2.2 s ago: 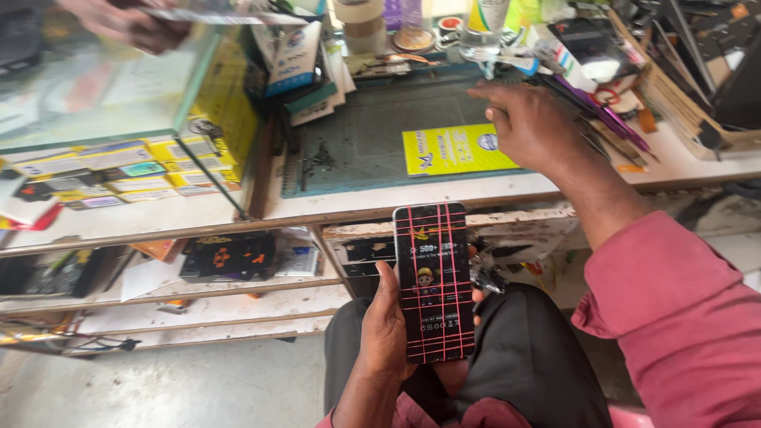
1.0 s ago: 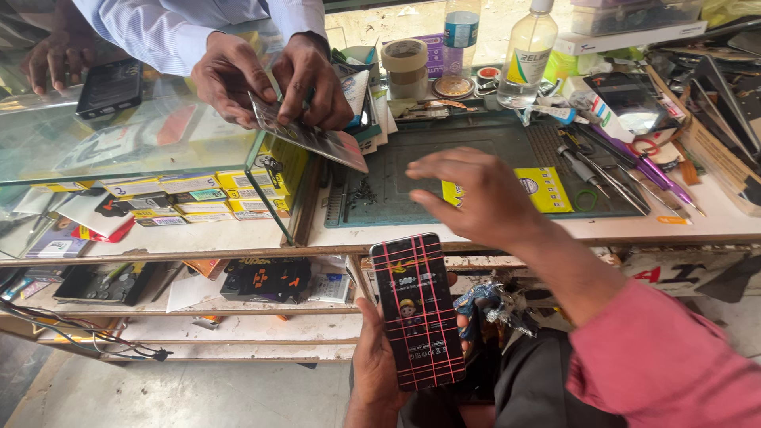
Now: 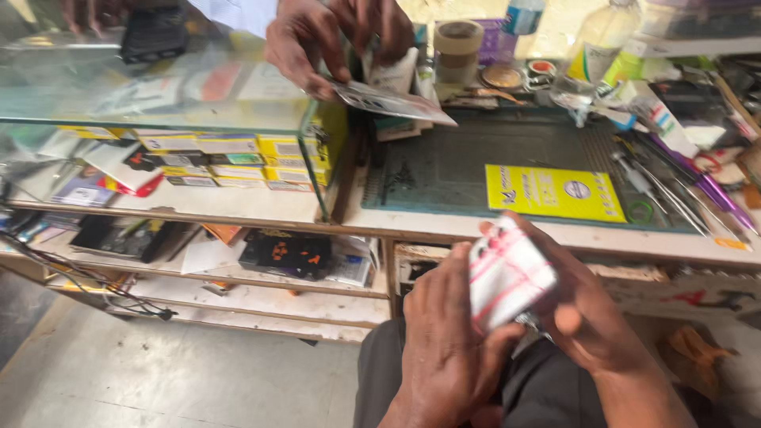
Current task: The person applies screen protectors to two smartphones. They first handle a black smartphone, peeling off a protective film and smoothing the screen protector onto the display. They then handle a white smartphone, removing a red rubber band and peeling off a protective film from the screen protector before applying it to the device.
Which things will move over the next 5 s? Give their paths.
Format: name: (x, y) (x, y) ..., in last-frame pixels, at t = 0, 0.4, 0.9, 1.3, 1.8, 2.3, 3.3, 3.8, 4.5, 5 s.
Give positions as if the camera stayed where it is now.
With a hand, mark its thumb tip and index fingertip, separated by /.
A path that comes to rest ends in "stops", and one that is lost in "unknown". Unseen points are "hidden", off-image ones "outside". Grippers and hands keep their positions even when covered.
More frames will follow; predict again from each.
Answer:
silver smartphone with black screen: (509, 273) (574, 338) (567, 342) (562, 340) (546, 280) (593, 189) (547, 180) (552, 180) (560, 181) (560, 181)
shiny phone back panel: (392, 103) (392, 103) (392, 103) (392, 103) (392, 103) (392, 103) (491, 25) (673, 55) (603, 220) (621, 236)
bunch of red rubber bands: (509, 276) (570, 341) (574, 351) (568, 348) (580, 266) (591, 190) (538, 179) (545, 180) (556, 182) (556, 182)
left hand: (515, 329)/(454, 252) (568, 388)/(537, 298) (561, 389)/(572, 332) (547, 388)/(566, 328) (592, 326)/(505, 234) (611, 219)/(515, 164) (449, 104)/(408, 71) (561, 192)/(512, 133) (522, 229)/(519, 220) (544, 252)/(543, 249)
right hand: (572, 315)/(508, 223) (607, 377)/(573, 271) (600, 380)/(582, 280) (595, 380)/(576, 280) (557, 377)/(561, 278) (617, 216)/(613, 193) (567, 178)/(553, 160) (585, 218)/(586, 166) (597, 290)/(591, 269) (592, 303)/(578, 272)

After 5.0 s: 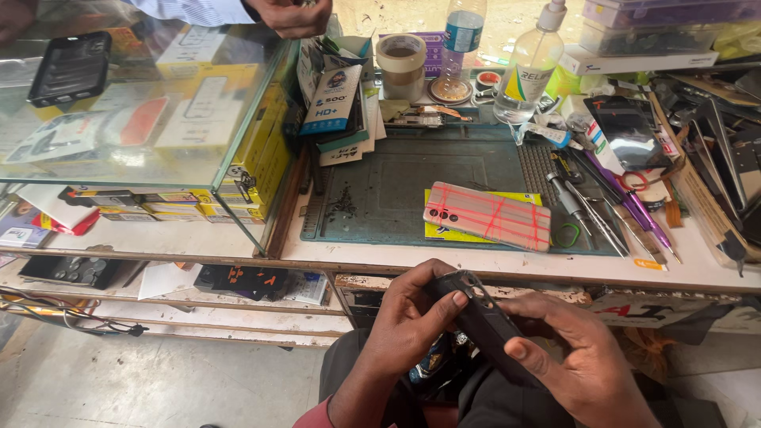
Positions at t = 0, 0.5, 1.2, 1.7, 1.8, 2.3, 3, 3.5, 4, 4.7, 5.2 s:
shiny phone back panel: (487, 326) (510, 317) (496, 349) (499, 357) (500, 361) (497, 365) (462, 372) (458, 388) (456, 383) (456, 385) (461, 393)
left hand: (465, 295)/(466, 290) (452, 305)/(474, 285) (461, 314)/(467, 298) (461, 320)/(469, 311) (462, 322)/(469, 312) (464, 325)/(468, 317) (440, 335)/(447, 319) (441, 352)/(445, 340) (451, 355)/(451, 341) (447, 352)/(446, 338) (447, 353)/(442, 339)
right hand: (508, 346)/(502, 311) (484, 346)/(510, 308) (499, 344)/(524, 299) (500, 349)/(512, 294) (500, 353)/(506, 304) (500, 360)/(511, 314) (473, 386)/(465, 359) (457, 366)/(455, 352) (455, 366)/(457, 358) (455, 360)/(453, 361) (462, 365)/(453, 345)

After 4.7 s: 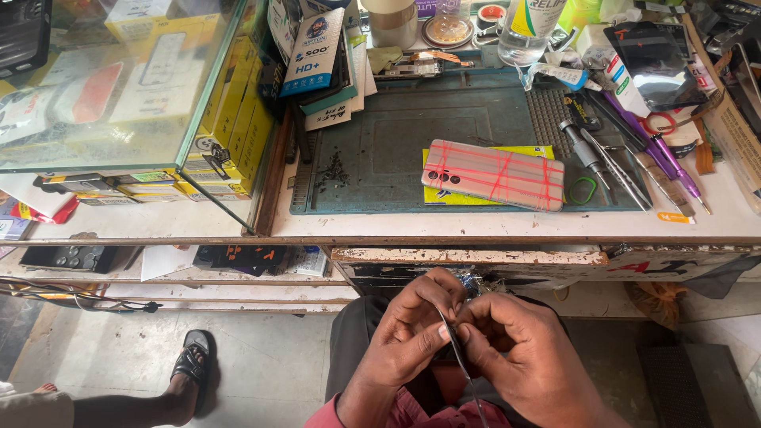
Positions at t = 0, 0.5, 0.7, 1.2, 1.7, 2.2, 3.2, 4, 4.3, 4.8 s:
shiny phone back panel: (461, 361) (467, 369) (469, 369) (478, 392) (490, 404) (494, 397) (505, 400) (523, 398) (494, 380) (434, 306)
left hand: (449, 331)/(448, 316) (449, 332)/(444, 318) (449, 337)/(447, 315) (460, 358)/(461, 337) (470, 368)/(470, 351) (484, 374)/(476, 339) (491, 376)/(480, 343) (490, 362)/(484, 328) (459, 337)/(451, 304) (387, 267)/(376, 239)
right hand: (459, 336)/(457, 336) (467, 341)/(456, 321) (471, 344)/(461, 325) (483, 367)/(475, 347) (496, 380)/(490, 367) (497, 384)/(499, 361) (515, 392)/(523, 377) (519, 374)/(522, 363) (561, 350)/(550, 336) (550, 329)/(540, 319)

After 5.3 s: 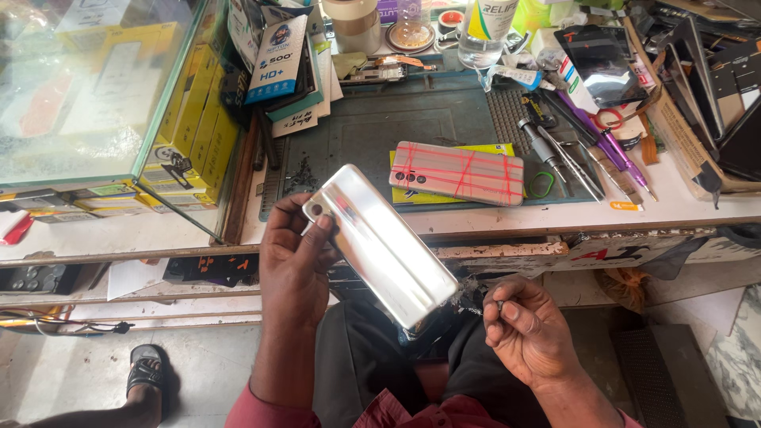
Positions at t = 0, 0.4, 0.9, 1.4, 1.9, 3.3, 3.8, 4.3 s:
shiny phone back panel: (380, 247) (346, 174) (337, 158) (335, 155) (317, 154) (322, 160) stops
tiny thin dark strip: (498, 304) (500, 287) (495, 279) (483, 274) hidden (457, 272) stops
left hand: (324, 219)/(310, 199) (295, 174)/(275, 170) (293, 159)/(267, 158) (294, 162)/(265, 140) (290, 169)/(264, 151) (447, 274)/(447, 275) (445, 275)/(447, 273) (447, 283)/(448, 277)
right hand: (511, 306)/(504, 297) (513, 290)/(504, 282) (507, 283)/(503, 274) (496, 277)/(488, 268) (506, 246)/(515, 237) (470, 283)/(465, 267) stops

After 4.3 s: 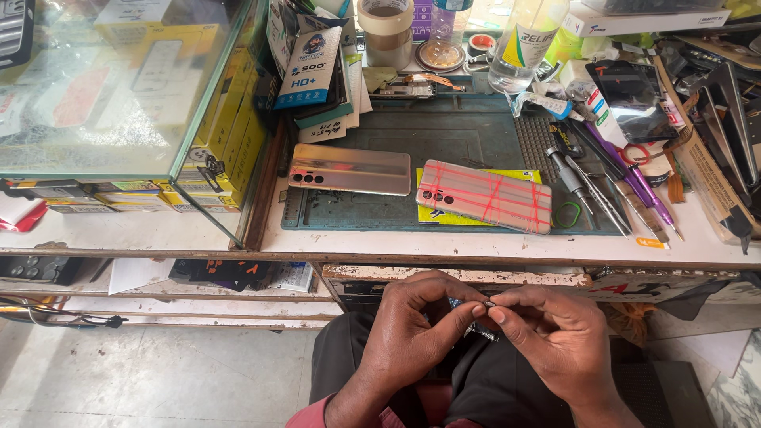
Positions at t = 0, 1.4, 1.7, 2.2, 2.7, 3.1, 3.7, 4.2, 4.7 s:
silver smartphone with black screen: (484, 196) (484, 196) (484, 196) (484, 196) (484, 196) (484, 196) (484, 181) (483, 297) (487, 331)
bunch of red rubber bands: (482, 196) (482, 196) (482, 196) (482, 196) (482, 196) (482, 196) (481, 181) (480, 297) (489, 323)
tiny thin dark strip: (487, 304) (480, 312) (478, 233) (475, 140) (481, 148) (479, 155) stops
left hand: (480, 312)/(480, 304) (474, 314)/(471, 311) (431, 272)/(430, 270) (401, 212)/(399, 208) (398, 215)/(396, 209) (398, 218)/(396, 213) (398, 214)/(396, 206) (424, 292)/(483, 233) (501, 321)/(499, 278)
right hand: (500, 317)/(497, 298) (491, 324)/(492, 305) (515, 255)/(515, 243) (484, 142)/(484, 138) (493, 149)/(492, 143) (486, 182)/(492, 150) (488, 223)/(491, 142) (485, 345)/(510, 275) (527, 328)/(534, 326)

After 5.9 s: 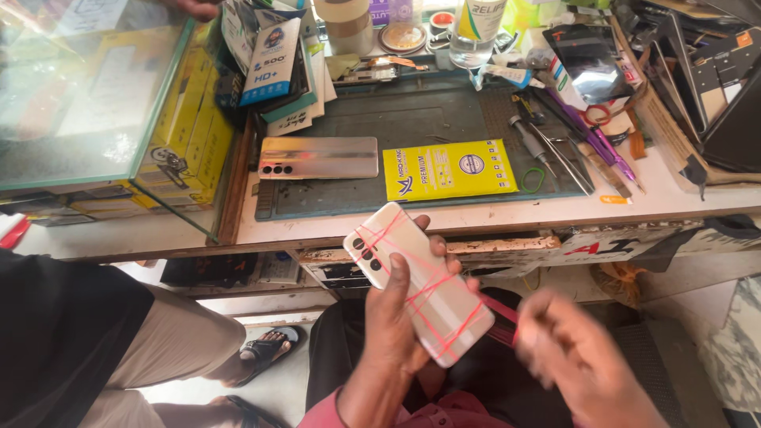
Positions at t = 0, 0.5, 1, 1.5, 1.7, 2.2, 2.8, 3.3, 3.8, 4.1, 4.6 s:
silver smartphone with black screen: (419, 283) (441, 281) (404, 263) (466, 323) (455, 321) (447, 312) (445, 312) (452, 320) (465, 339) (468, 354) (471, 362)
bunch of red rubber bands: (499, 321) (520, 289) (475, 334) (530, 195) (523, 139) (479, 119) (481, 123) (492, 124) stops
left hand: (399, 259)/(427, 223) (419, 250)/(443, 218) (370, 247)/(398, 203) (453, 292)/(478, 253) (448, 290)/(464, 254) (442, 284)/(460, 250) (443, 283)/(460, 251) (447, 295)/(473, 267) (451, 306)/(500, 308) (450, 318)/(500, 321) (455, 327)/(506, 341)
right hand: (531, 331)/(528, 328) (525, 310)/(517, 292) (488, 337)/(488, 338) (533, 193)/(532, 188) (526, 142)/(531, 127) (493, 125)/(472, 95) (498, 122)/(485, 109) (502, 102)/(491, 92) (515, 269)/(496, 242) (516, 324)/(482, 279) (517, 319)/(496, 301)

